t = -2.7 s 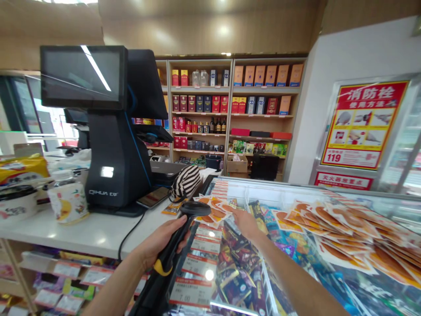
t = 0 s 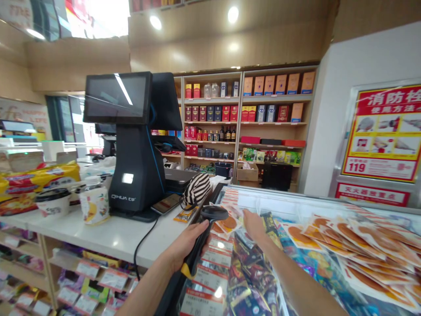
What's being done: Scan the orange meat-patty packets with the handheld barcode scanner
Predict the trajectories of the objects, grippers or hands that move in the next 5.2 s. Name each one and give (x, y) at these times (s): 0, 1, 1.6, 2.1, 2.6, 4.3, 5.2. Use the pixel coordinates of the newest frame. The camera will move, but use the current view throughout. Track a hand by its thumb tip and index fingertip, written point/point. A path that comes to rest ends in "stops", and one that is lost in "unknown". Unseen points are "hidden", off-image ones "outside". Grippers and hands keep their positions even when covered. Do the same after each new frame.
black handheld barcode scanner: (205, 228) (240, 235) (223, 230) (196, 233) (187, 237) (205, 233) (162, 240)
orange meat-patty packet: (236, 215) (281, 220) (299, 232) (305, 232) (305, 232) hidden hidden
orange meat-patty packet: hidden hidden hidden hidden (229, 221) (300, 233) (302, 236)
left hand: (208, 221)/(211, 238) (244, 227)/(248, 242) (227, 220)/(230, 236) (200, 225)/(203, 238) (191, 230)/(197, 241) (209, 224)/(211, 241) (167, 231)/(174, 237)
right hand: (247, 215)/(243, 215) (295, 221)/(288, 220) (303, 238)/(295, 232) (286, 235)/(283, 224) (238, 226)/(234, 225) (319, 240)/(312, 242) (216, 222)/(216, 220)

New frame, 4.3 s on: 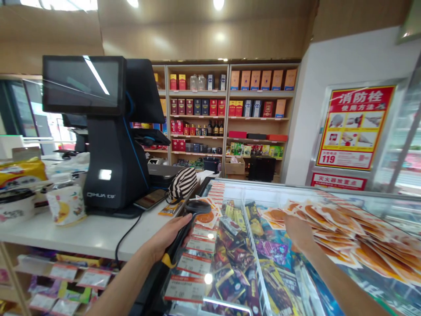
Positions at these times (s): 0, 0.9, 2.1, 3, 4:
black handheld barcode scanner: (187, 223) (144, 234) (218, 222) (219, 219) (166, 229)
orange meat-patty packet: hidden (195, 204) (269, 200) (279, 214) (276, 210)
left hand: (191, 215)/(193, 230) (149, 224)/(157, 230) (222, 215)/(222, 230) (224, 211)/(225, 224) (170, 223)/(175, 231)
right hand: (291, 222)/(285, 224) (201, 213)/(201, 212) (281, 196)/(279, 198) (289, 204)/(288, 205) (202, 228)/(206, 210)

